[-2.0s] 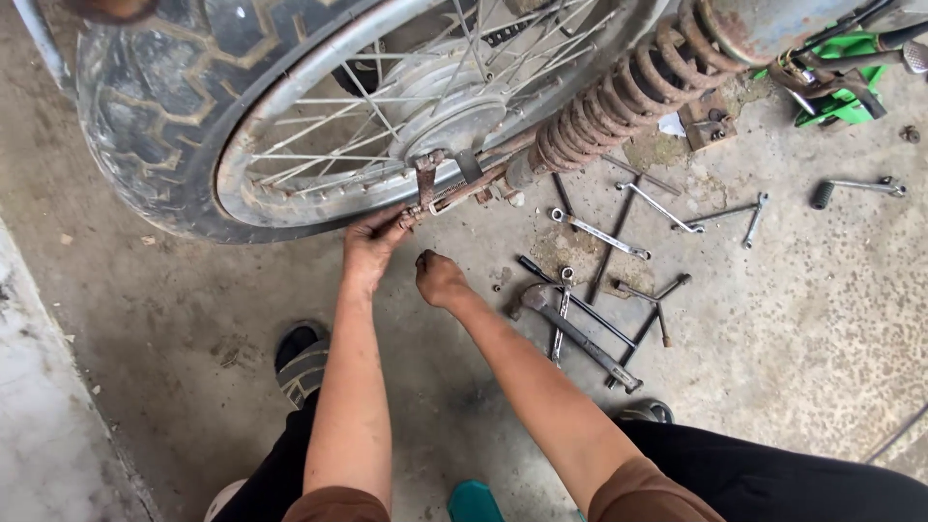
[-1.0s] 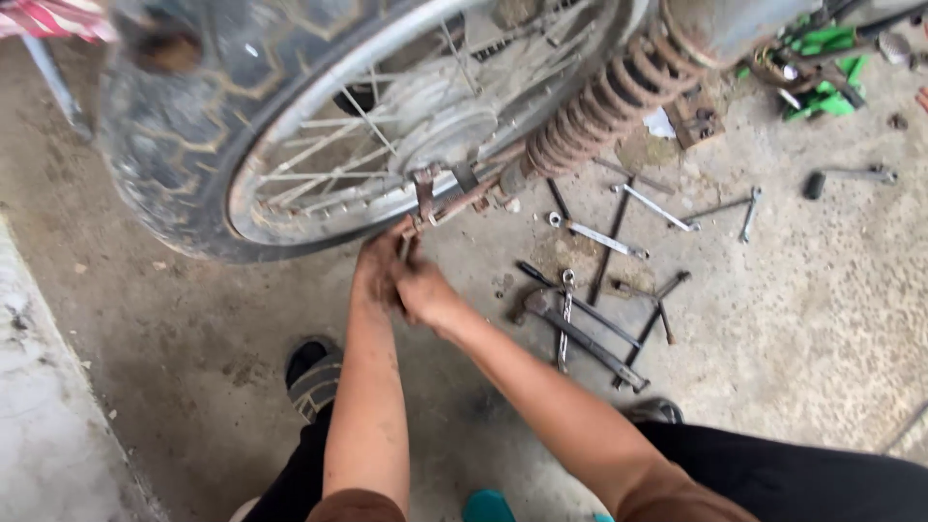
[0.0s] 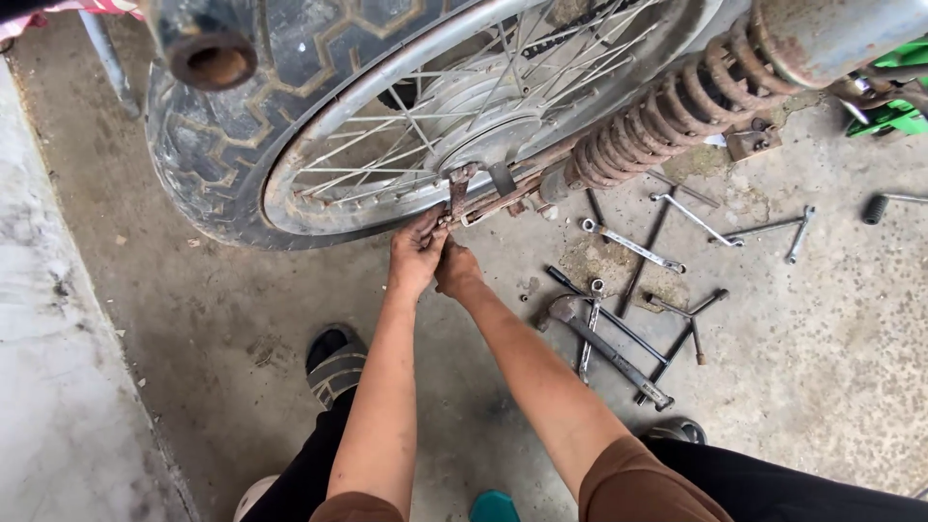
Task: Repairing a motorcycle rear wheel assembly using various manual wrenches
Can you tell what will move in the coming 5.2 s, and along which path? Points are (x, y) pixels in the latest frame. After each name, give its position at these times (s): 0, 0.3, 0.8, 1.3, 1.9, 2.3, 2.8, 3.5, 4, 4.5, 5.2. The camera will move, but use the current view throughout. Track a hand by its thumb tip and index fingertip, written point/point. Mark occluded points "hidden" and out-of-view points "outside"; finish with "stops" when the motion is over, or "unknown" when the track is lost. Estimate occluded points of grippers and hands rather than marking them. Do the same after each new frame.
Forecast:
small silver wrench: (453, 254) (453, 257) (444, 258) (454, 243) (442, 238) (452, 251) (453, 249) (456, 254) (452, 245) (435, 242) (451, 240)
left hand: (448, 229)/(445, 206) (453, 216)/(452, 213) (440, 213)/(445, 217) (456, 225)/(450, 208) (453, 204)/(452, 215) (449, 221)/(447, 208) (444, 225)/(447, 211) (446, 220)/(447, 211) (445, 227)/(445, 208) (443, 212)/(448, 228) (446, 218)/(446, 206)
right hand: (436, 278)/(447, 254) (448, 283)/(452, 302) (440, 294)/(441, 302) (450, 248)/(454, 250) (437, 250)/(433, 277) (446, 279)/(447, 291) (452, 271)/(459, 275) (453, 275)/(458, 275) (446, 274)/(457, 255) (416, 256)/(420, 275) (443, 262)/(446, 260)

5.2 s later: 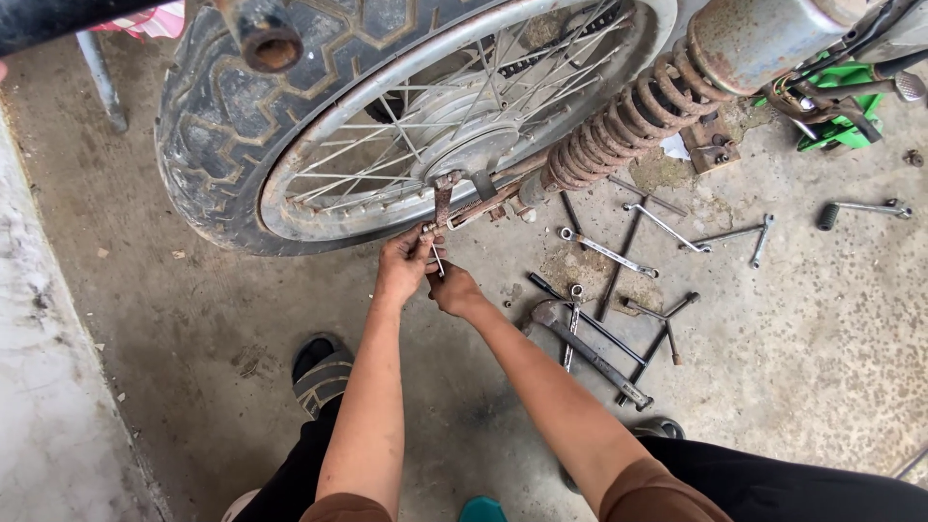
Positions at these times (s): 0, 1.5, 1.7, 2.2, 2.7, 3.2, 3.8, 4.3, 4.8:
right hand: (431, 279)/(433, 278) (439, 262)/(438, 257) (433, 265)/(436, 263) (413, 263)/(412, 284) (444, 273)/(444, 269) (438, 264)/(438, 261) (414, 267)/(417, 286) (433, 264)/(434, 262) (444, 288)/(447, 289)

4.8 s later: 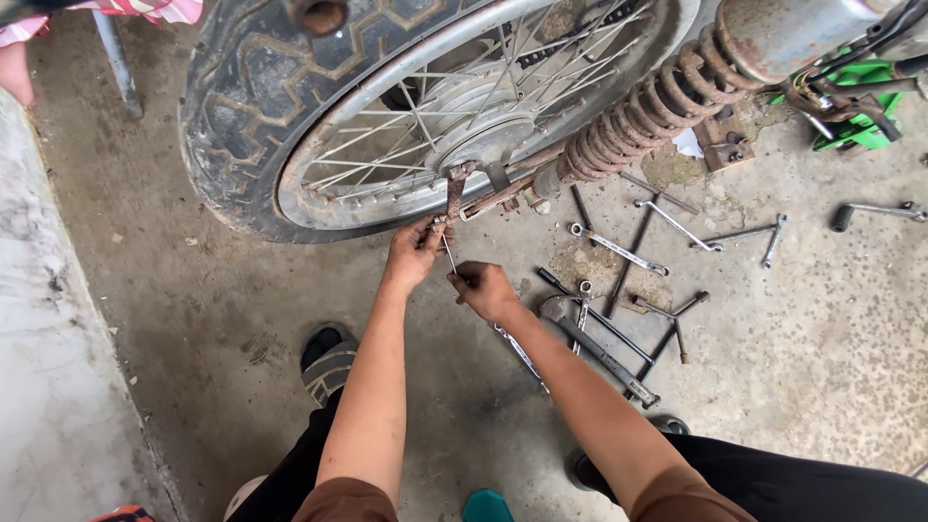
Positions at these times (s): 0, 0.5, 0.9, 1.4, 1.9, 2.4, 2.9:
right hand: (450, 281)/(452, 282) (425, 285)/(429, 294) (443, 253)/(447, 250) (444, 274)/(452, 288) (436, 282)/(443, 282) (441, 269)/(443, 267) (436, 263)/(449, 293)

